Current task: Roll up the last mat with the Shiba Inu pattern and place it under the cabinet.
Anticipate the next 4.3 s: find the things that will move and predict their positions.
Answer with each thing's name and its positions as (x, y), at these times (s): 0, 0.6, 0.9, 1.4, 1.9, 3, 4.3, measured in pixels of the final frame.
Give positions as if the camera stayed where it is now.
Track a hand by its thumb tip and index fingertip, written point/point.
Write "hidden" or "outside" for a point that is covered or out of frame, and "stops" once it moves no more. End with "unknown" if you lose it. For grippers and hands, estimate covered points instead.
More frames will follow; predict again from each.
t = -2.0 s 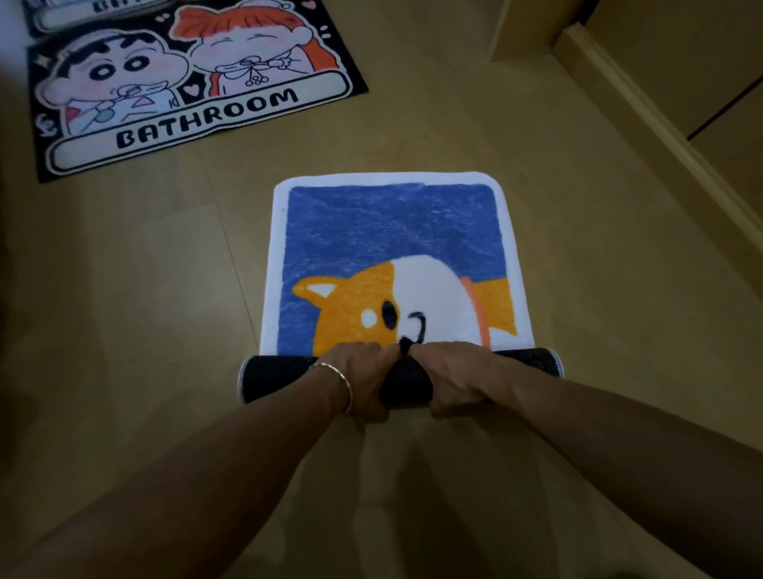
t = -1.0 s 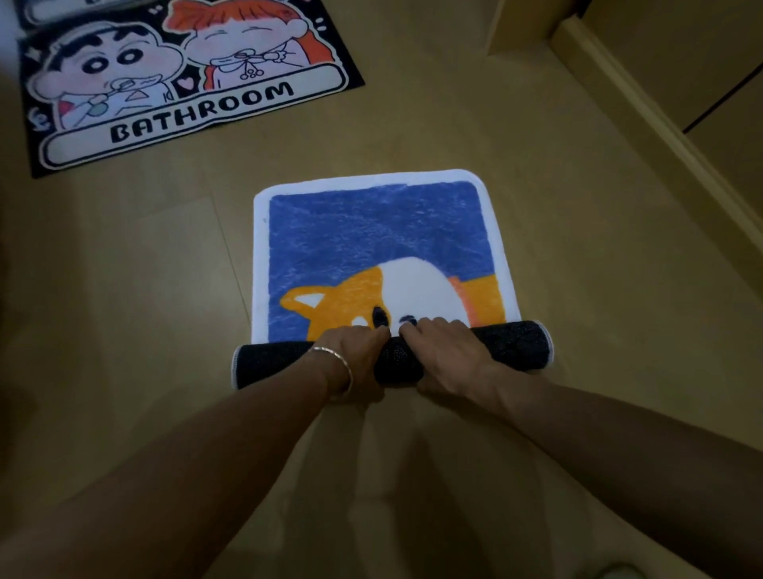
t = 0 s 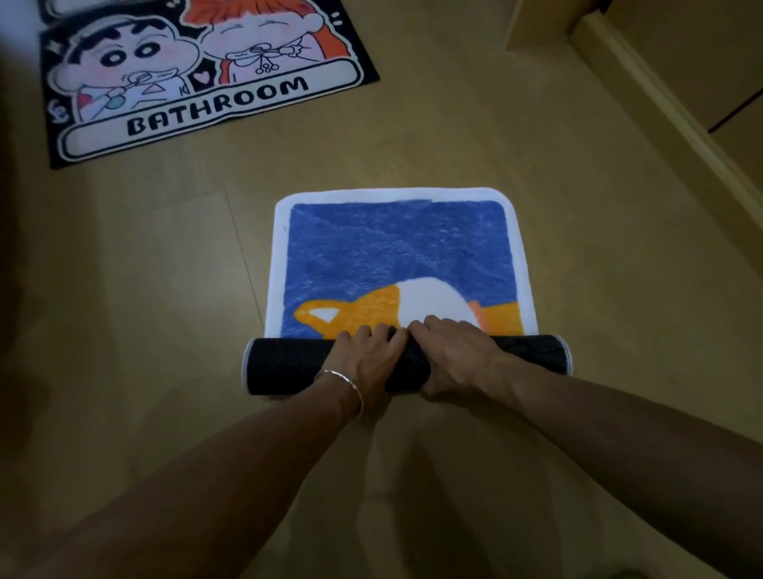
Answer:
blue Shiba Inu mat: (403, 296) (400, 287) (398, 295) (396, 300) (403, 312) (401, 335) (424, 285)
left hand: (389, 377)/(400, 326) (389, 372)/(396, 318) (390, 378)/(395, 326) (395, 368)/(388, 318) (398, 369)/(395, 321) (397, 371)/(400, 303) (436, 308)/(396, 264)
right hand: (419, 382)/(410, 337) (428, 365)/(412, 318) (423, 368)/(411, 322) (423, 367)/(408, 308) (425, 366)/(410, 318) (422, 368)/(410, 318) (447, 287)/(425, 226)

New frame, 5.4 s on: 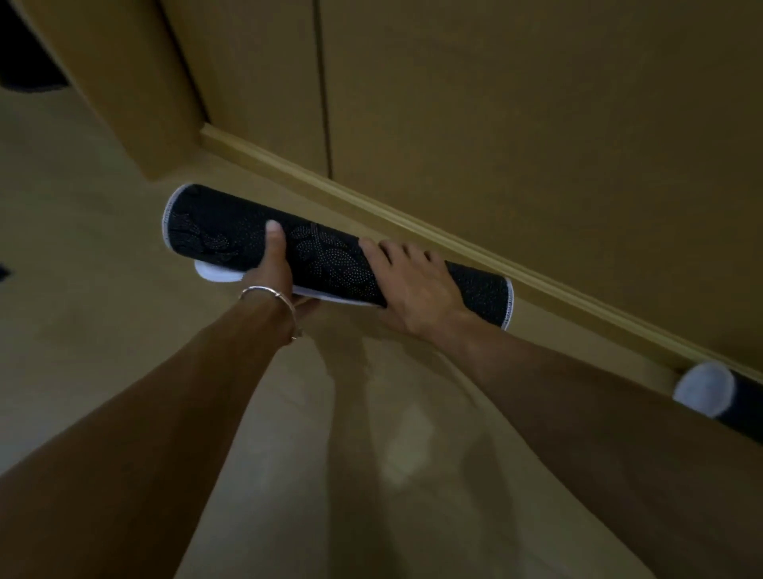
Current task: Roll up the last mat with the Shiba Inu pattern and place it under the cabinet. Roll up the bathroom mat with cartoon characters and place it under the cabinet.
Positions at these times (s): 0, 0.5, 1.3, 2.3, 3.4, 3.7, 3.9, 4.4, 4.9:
blue Shiba Inu mat: (334, 260) (517, 306) (580, 330) hidden hidden hidden hidden hidden hidden
black cartoon bathroom mat: (4, 273) (4, 273) (4, 273) (4, 273) outside outside outside outside outside
left hand: (280, 221)/(286, 256) (475, 282)/(470, 299) (408, 331)/(391, 346) outside outside outside outside outside outside
right hand: (384, 299)/(362, 235) (569, 341)/(554, 287) (515, 350)/(540, 280) outside outside outside outside outside outside

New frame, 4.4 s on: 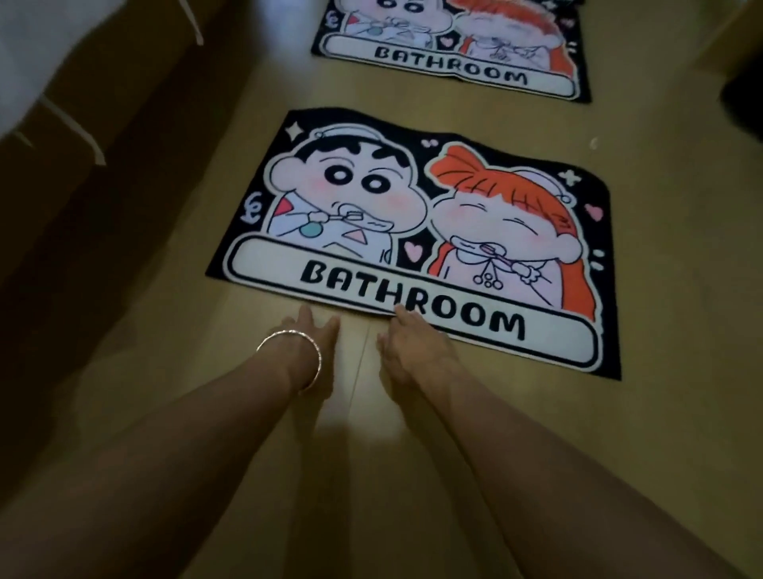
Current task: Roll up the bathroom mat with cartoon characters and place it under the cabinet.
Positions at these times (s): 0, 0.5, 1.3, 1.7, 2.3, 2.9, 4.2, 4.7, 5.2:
black cartoon bathroom mat: (420, 236) (479, 262) (471, 327) (475, 322) (475, 314) (474, 313) (473, 337) (466, 340) (473, 343)
left hand: (326, 377)/(334, 317) (364, 374)/(392, 344) (326, 363)/(300, 322) (382, 491)/(405, 426) (402, 436)/(422, 408) (420, 423)/(430, 404) (418, 453)/(419, 441) (417, 458)/(437, 439) (419, 450)/(433, 429)
right hand: (383, 335)/(392, 314) (497, 370)/(511, 378) (572, 434)/(584, 416) (408, 514)/(417, 457) (429, 447)/(430, 424) (443, 451)/(443, 426) (447, 480)/(439, 458) stops

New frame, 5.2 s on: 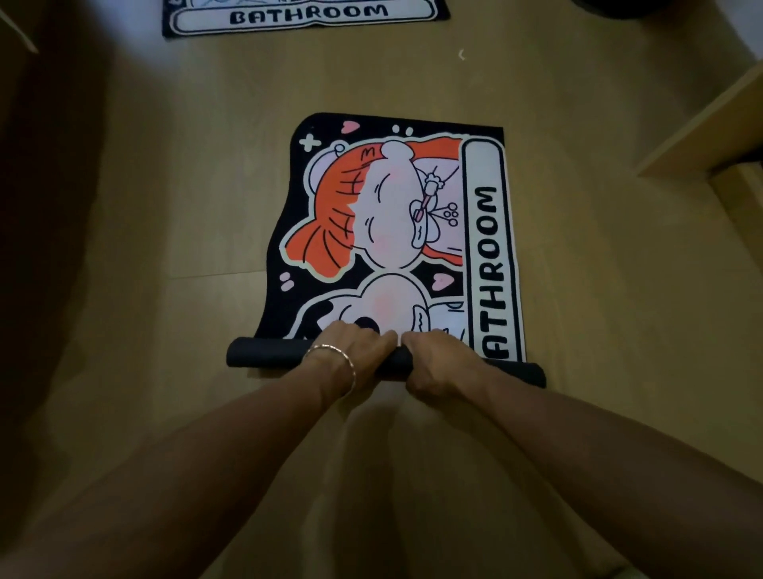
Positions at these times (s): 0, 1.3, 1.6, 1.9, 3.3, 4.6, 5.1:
black cartoon bathroom mat: (392, 253) (376, 267) (378, 270) (383, 268) (398, 257) (385, 265) (377, 279)
left hand: (379, 359)/(387, 339) (372, 385)/(389, 359) (371, 388)/(385, 362) (358, 373)/(369, 345) (336, 364)/(346, 336) (333, 363)/(339, 326) (350, 365)/(355, 332)
right hand: (411, 376)/(399, 355) (402, 378)/(392, 351) (398, 379)/(386, 347) (399, 372)/(395, 348) (359, 359)/(350, 325) (379, 360)/(364, 327) (375, 372)/(366, 341)

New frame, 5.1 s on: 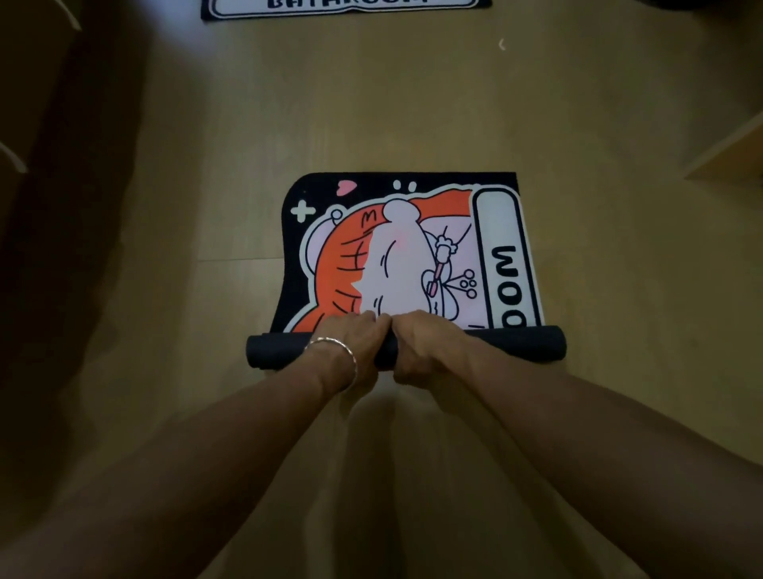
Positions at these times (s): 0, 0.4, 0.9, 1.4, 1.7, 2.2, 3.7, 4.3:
black cartoon bathroom mat: (405, 272) (406, 278) (431, 263) (445, 266) (447, 267) (445, 272) (468, 271) (467, 273)
left hand: (373, 358)/(380, 324) (385, 370)/(391, 336) (351, 377)/(365, 333) (365, 358)/(368, 322) (365, 369)/(368, 329) (380, 388)/(381, 346) (382, 358)/(382, 313) (382, 358)/(379, 321)
right hand: (399, 366)/(390, 335) (407, 372)/(397, 339) (435, 343)/(427, 315) (387, 357)/(382, 328) (380, 357)/(378, 320) (380, 368)/(375, 323) (390, 349)/(384, 310) (387, 348)/(378, 303)

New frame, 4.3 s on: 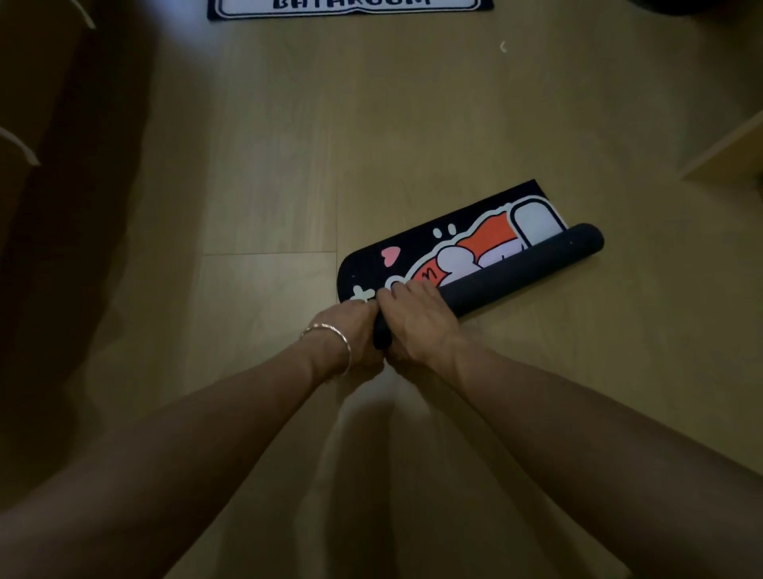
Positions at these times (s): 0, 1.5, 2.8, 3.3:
black cartoon bathroom mat: (467, 269) (466, 296) (434, 256) (411, 202)
left hand: (384, 351)/(380, 316) (379, 377)/(372, 331) (383, 315)/(375, 301) (395, 265)/(370, 243)
right hand: (388, 341)/(380, 297) (384, 352)/(374, 307) (391, 288)/(381, 249) (412, 231)/(425, 184)

